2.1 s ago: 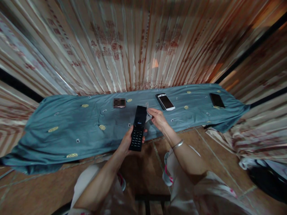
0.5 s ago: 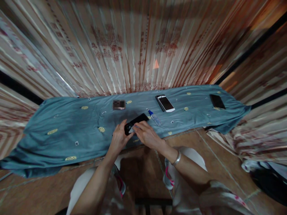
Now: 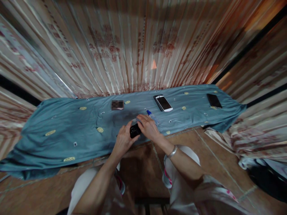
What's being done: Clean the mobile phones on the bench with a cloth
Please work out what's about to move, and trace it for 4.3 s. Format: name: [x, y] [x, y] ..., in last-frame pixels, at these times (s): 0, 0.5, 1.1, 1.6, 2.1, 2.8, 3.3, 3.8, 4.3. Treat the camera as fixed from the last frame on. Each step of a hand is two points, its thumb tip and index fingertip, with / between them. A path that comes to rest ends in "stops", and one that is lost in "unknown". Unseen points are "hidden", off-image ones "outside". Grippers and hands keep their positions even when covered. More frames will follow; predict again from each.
black flip phone: [137, 128] [137, 124] [135, 124] [138, 126] [134, 125] [131, 125] [131, 123] [131, 123] [137, 125]
small grey cleaning cloth: [138, 121] [131, 127] [131, 126] [133, 125] [134, 123] [139, 116] [129, 128] [129, 129] [131, 127]
left hand: [138, 135]/[133, 121] [132, 132]/[128, 120] [132, 132]/[127, 119] [133, 134]/[129, 120] [132, 133]/[127, 120] [130, 132]/[123, 118] [128, 131]/[122, 119] [128, 131]/[122, 118] [131, 134]/[128, 121]
right hand: [138, 121]/[135, 117] [133, 132]/[129, 129] [133, 131]/[130, 129] [134, 129]/[131, 128] [137, 125]/[133, 124] [142, 120]/[139, 116] [132, 133]/[128, 129] [133, 134]/[129, 131] [133, 132]/[129, 128]

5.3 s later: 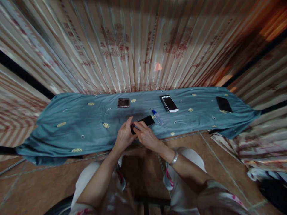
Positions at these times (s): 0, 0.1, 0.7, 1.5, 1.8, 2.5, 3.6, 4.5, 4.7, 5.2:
small grey cleaning cloth: hidden hidden hidden [134, 124] hidden hidden [139, 119] hidden hidden [136, 126]
right hand: [136, 132]/[131, 130] [136, 132]/[131, 130] [136, 131]/[131, 129] [138, 128]/[134, 124] [135, 130]/[131, 127] [136, 129]/[132, 125] [143, 123]/[137, 121] [135, 127]/[131, 125] [135, 128]/[131, 126] [136, 130]/[133, 128]

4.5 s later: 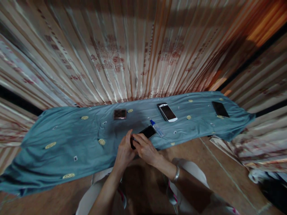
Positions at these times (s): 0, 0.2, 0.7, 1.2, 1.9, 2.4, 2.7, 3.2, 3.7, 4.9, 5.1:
black flip phone: [143, 135] [143, 135] [142, 134] [141, 136] [142, 137] [141, 135] [141, 135] [140, 135] [141, 137] [138, 135] [137, 135]
small grey cleaning cloth: hidden hidden [135, 142] [137, 137] [133, 137] [134, 142] [135, 142] [136, 139] [136, 136] [135, 139] [138, 134]
right hand: [135, 144]/[130, 142] [134, 145]/[130, 143] [136, 147]/[132, 145] [141, 142]/[135, 139] [138, 143]/[132, 138] [135, 147]/[131, 145] [137, 147]/[132, 145] [139, 144]/[134, 142] [139, 142]/[133, 139] [139, 143]/[133, 141] [144, 138]/[137, 135]

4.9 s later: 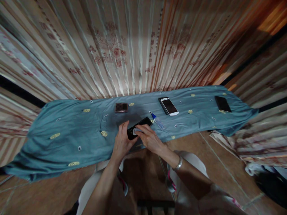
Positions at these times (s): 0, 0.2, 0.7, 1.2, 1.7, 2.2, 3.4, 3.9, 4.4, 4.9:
black flip phone: [139, 127] [138, 128] [138, 127] [135, 125] [129, 127] [131, 125] [126, 127] [130, 128] [129, 130] [122, 129]
small grey cleaning cloth: [136, 131] [139, 127] [136, 129] [140, 128] [137, 127] [130, 129] [141, 133] [143, 137] [142, 145] [140, 150]
left hand: [135, 135]/[130, 121] [136, 136]/[129, 121] [135, 136]/[130, 122] [135, 134]/[128, 123] [130, 126]/[131, 126] [125, 126]/[132, 128] [121, 124]/[131, 124] [127, 126]/[138, 126] [124, 127]/[133, 124] [117, 126]/[126, 122]
right hand: [140, 135]/[134, 133] [145, 130]/[138, 127] [140, 135]/[133, 130] [145, 132]/[137, 129] [144, 132]/[135, 127] [137, 138]/[128, 131] [149, 136]/[140, 134] [141, 131]/[138, 130] [134, 137]/[132, 139] [139, 139]/[134, 149]

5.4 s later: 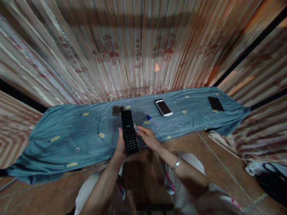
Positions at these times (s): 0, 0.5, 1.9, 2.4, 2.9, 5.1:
black flip phone: [129, 131] [128, 132] [129, 134] [127, 135] [124, 134] hidden
small grey cleaning cloth: [136, 129] [132, 130] [129, 132] [128, 134] [121, 141] [129, 133]
left hand: [121, 128]/[133, 128] [122, 128]/[133, 130] [122, 131]/[132, 133] [120, 132]/[132, 136] [114, 133]/[128, 134] unknown
right hand: [137, 131]/[133, 127] [138, 136]/[130, 130] [134, 135]/[126, 133] [133, 136]/[125, 134] [131, 145]/[118, 141] [137, 136]/[128, 135]

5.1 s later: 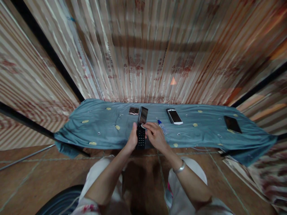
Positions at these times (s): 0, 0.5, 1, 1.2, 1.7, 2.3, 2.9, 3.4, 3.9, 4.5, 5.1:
black flip phone: hidden hidden [143, 130] [146, 134] [147, 134] [145, 132] [143, 129] [148, 132] [149, 134] [151, 134] [145, 132]
small grey cleaning cloth: [143, 125] [140, 128] [143, 125] [146, 119] [158, 119] [153, 127] [152, 133] [157, 130] [160, 129] [163, 128] hidden
right hand: [149, 129]/[141, 126] [145, 132]/[138, 126] [147, 131]/[140, 124] [150, 127]/[144, 118] [159, 118]/[155, 113] [152, 121]/[149, 118] [149, 125]/[146, 127] [156, 120]/[153, 123] [158, 120]/[156, 122] [161, 119]/[160, 119] [155, 126]/[152, 123]

